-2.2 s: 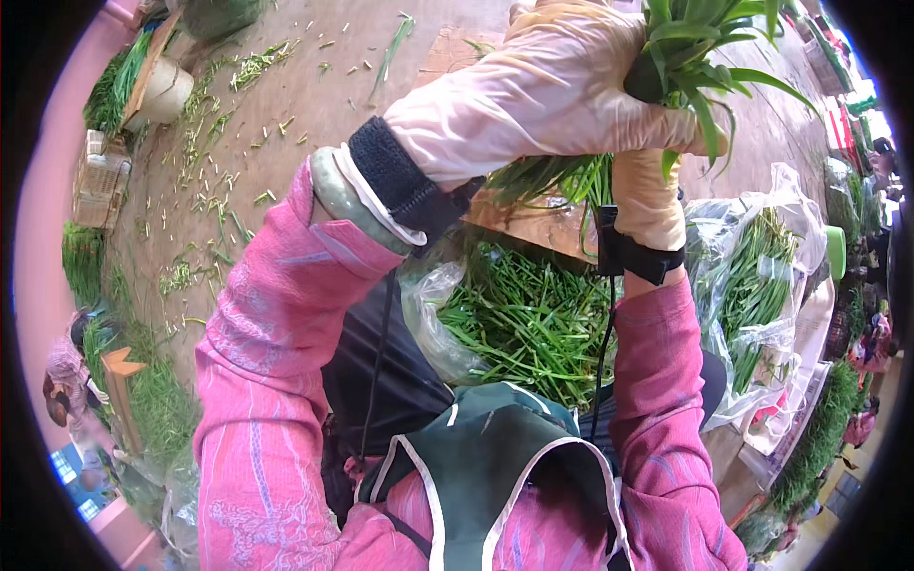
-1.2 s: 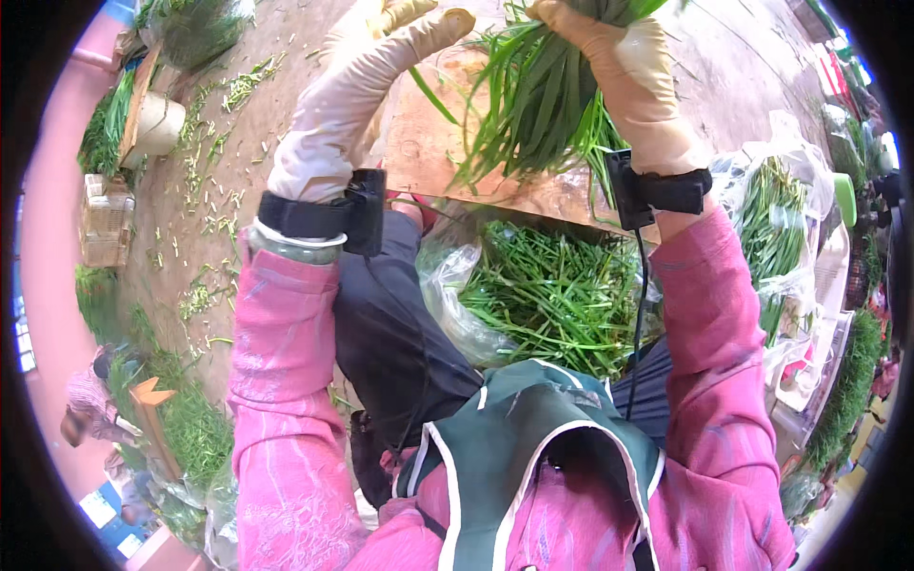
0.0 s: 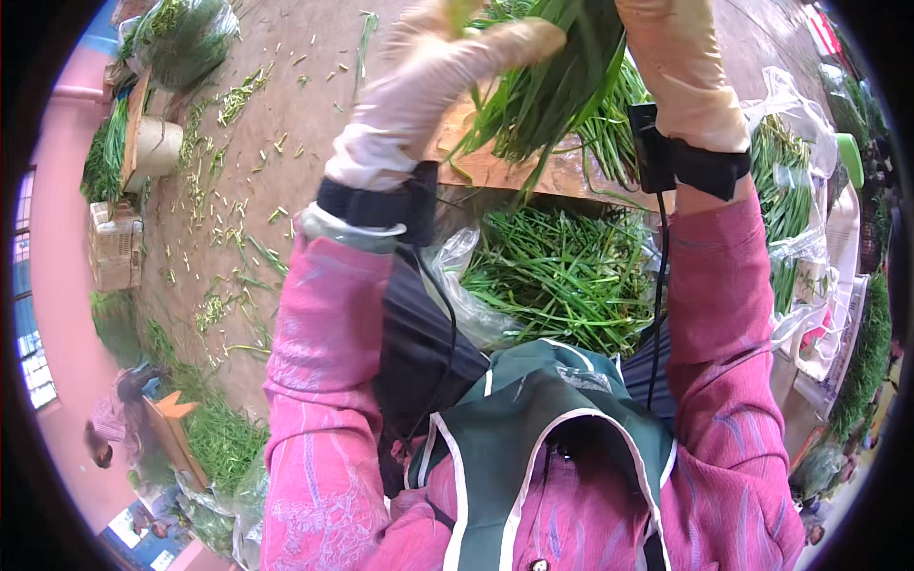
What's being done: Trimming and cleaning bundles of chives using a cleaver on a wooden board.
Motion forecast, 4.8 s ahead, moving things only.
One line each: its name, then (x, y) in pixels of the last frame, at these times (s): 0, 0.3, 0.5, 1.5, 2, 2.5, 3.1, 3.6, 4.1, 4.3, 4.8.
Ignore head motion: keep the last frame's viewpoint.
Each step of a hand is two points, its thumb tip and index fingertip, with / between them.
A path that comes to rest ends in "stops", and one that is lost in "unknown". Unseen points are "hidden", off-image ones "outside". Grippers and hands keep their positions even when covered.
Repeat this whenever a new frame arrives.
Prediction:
bunch of long green chives: (550, 71) (527, 81) (523, 85) (582, 141) (692, 340) (685, 245) (565, 35) (529, 12) (818, 308) (743, 277) (606, 155)
left hand: (545, 38)/outside (359, 4)/outside outside (597, 114)/outside unknown

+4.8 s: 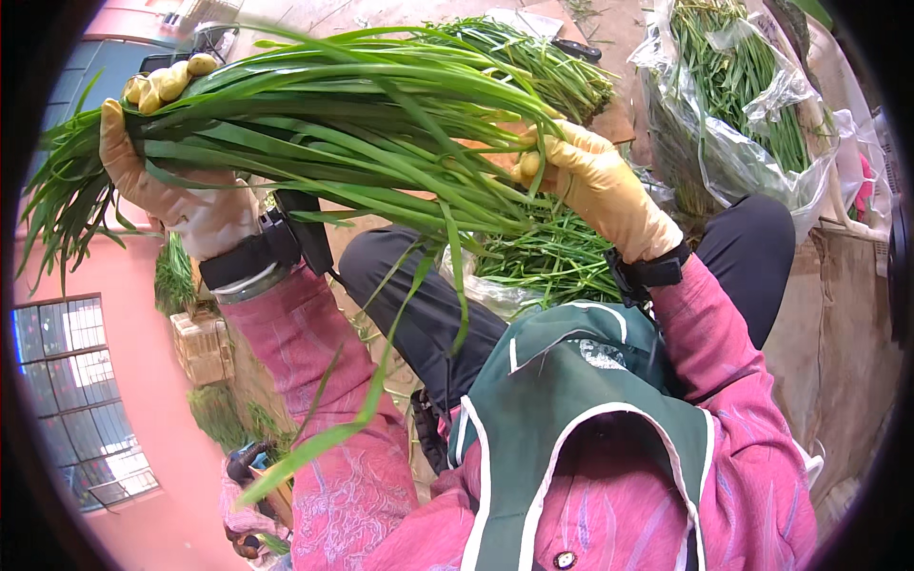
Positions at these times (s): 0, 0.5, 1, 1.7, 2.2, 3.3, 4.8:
bunch of long green chives: (314, 126) (326, 133) (285, 140) (308, 144) hidden (408, 103) (351, 139)
left hand: (111, 120)/(136, 108) (116, 124)/(138, 119) (91, 186)/(119, 148) (128, 191)/(147, 151) unknown
right hand: (549, 136)/(521, 135) (542, 166)/(525, 171) (603, 247)/(609, 250) (616, 230)/(616, 228) (626, 227)/(627, 224) (592, 146)/(565, 129) (582, 169)/(580, 174)

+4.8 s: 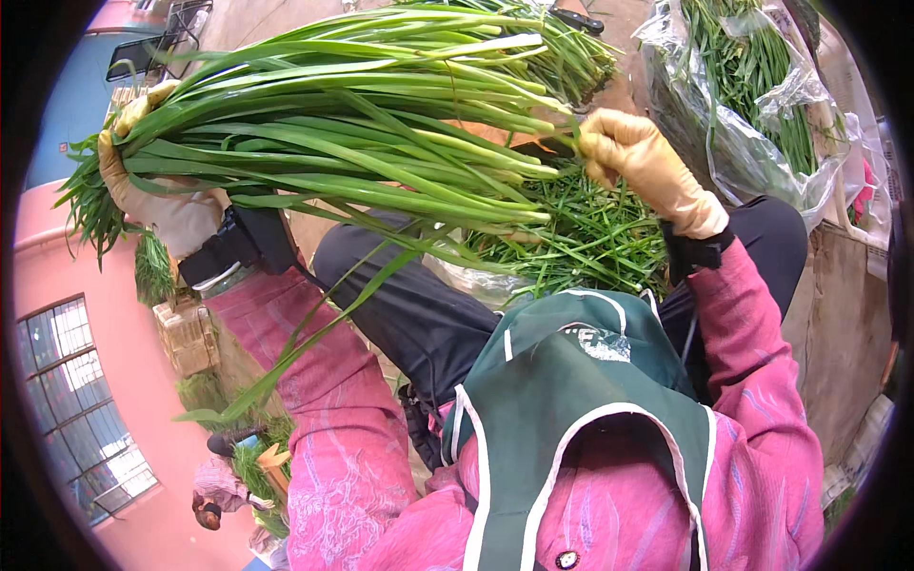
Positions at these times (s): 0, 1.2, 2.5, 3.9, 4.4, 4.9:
bunch of long green chives: (321, 121) (354, 92) (430, 71) (357, 26) (360, 45) (325, 64)
left hand: (103, 152)/(119, 142) (137, 80)/(154, 49) (224, 19)/outside (173, 41)/(201, 14) (182, 37)/outside (119, 90)/(134, 52)
right hand: (588, 156)/(585, 161) (574, 160)/(517, 131) (525, 128)/(491, 126) (589, 97)/(570, 102) (553, 183)/(549, 190) (541, 147)/(515, 130)

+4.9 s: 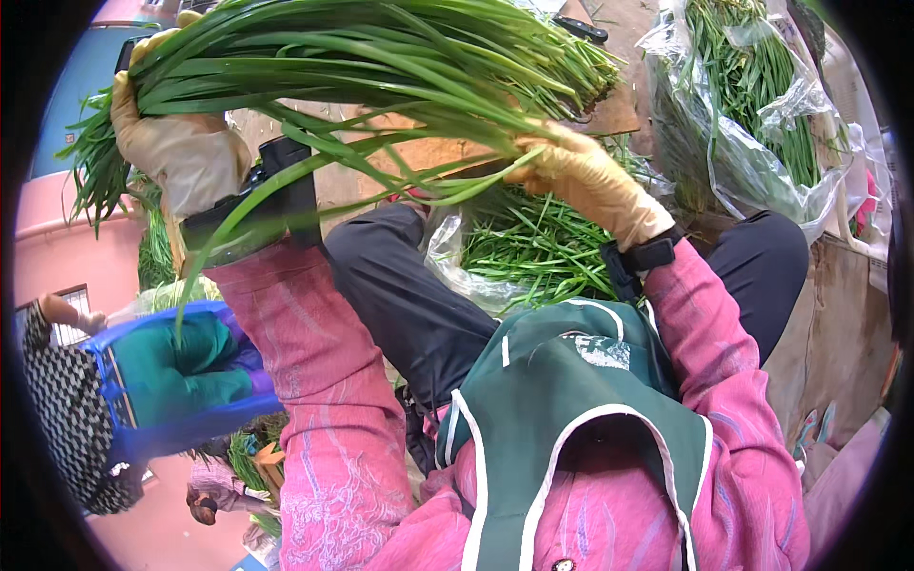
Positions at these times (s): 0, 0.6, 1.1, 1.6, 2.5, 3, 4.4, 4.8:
bunch of long green chives: (328, 69) (361, 77) (354, 109) (255, 113) (329, 103) (333, 114) (388, 111) (381, 105)
left hand: (127, 87)/(143, 51) (127, 130)/(133, 86) unknown
right hand: (541, 155)/(517, 138) (548, 153)/(524, 127) (473, 174)/(456, 171) (545, 194)/(531, 172) (537, 168)/(517, 151) (515, 198)/(492, 155) (556, 198)/(535, 169) (560, 170)/(554, 165)

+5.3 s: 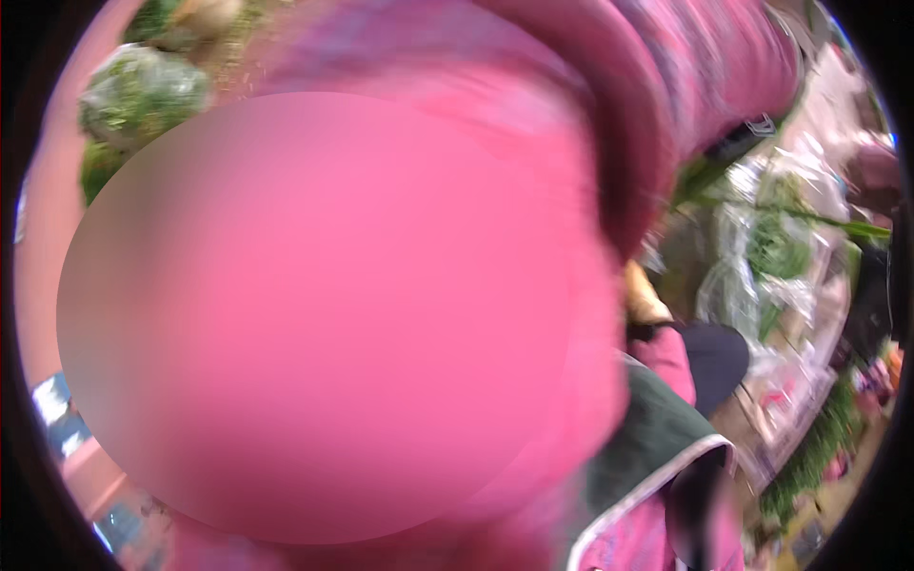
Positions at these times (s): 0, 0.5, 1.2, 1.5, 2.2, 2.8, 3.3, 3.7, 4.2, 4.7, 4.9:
bunch of long green chives: (707, 171) (714, 132) (676, 55) (626, 41) (588, 11) (586, 13) (580, 31) (578, 38) (555, 25) (567, 21) (576, 26)
left hand: (575, 313)/(609, 302) (709, 22)/(731, 9) unknown
right hand: (593, 264)/(589, 262) (637, 223)/(605, 196) (624, 230)/(617, 224) (621, 231)/(614, 231) (624, 215)/(645, 199) (616, 192)/(630, 182) (623, 216)/(625, 210) (610, 221)/(611, 215) (602, 240)/(603, 240) (616, 219)/(616, 205) (605, 194)/(616, 182)

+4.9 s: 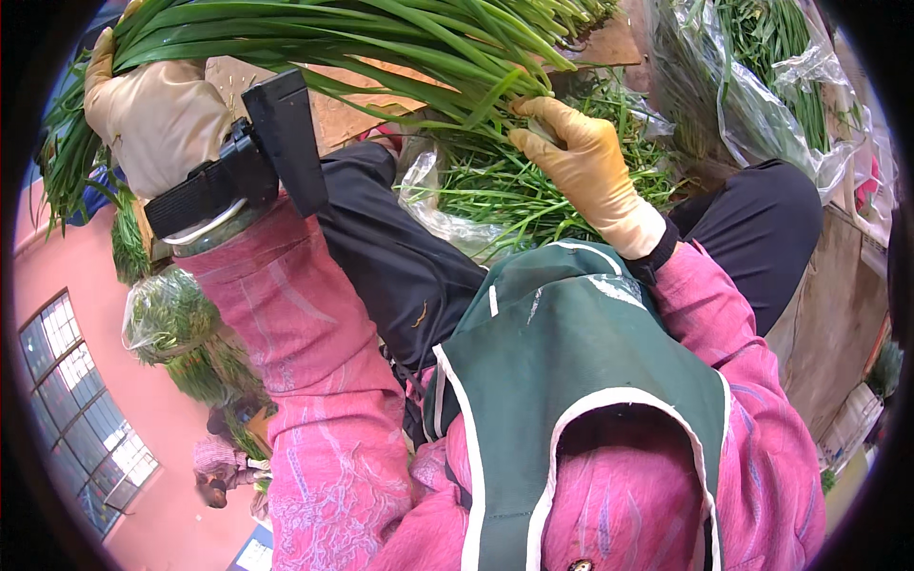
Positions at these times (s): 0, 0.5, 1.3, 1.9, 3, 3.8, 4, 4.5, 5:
bunch of long green chives: (336, 36) (344, 30) (335, 35) (310, 46) (137, 85) (221, 31) (250, 40) (215, 70) (186, 100)
left hand: (109, 52)/(136, 15) (113, 31)/outside (102, 60)/(131, 21) unknown
right hand: (517, 138)/(522, 113) (514, 136)/(519, 124) (691, 106)/(678, 142) (519, 147)/(504, 155) (554, 209)/(547, 212) (559, 162)/(559, 141) (558, 115)/(560, 61) (607, 191)/(607, 177) (572, 104)/(567, 83)

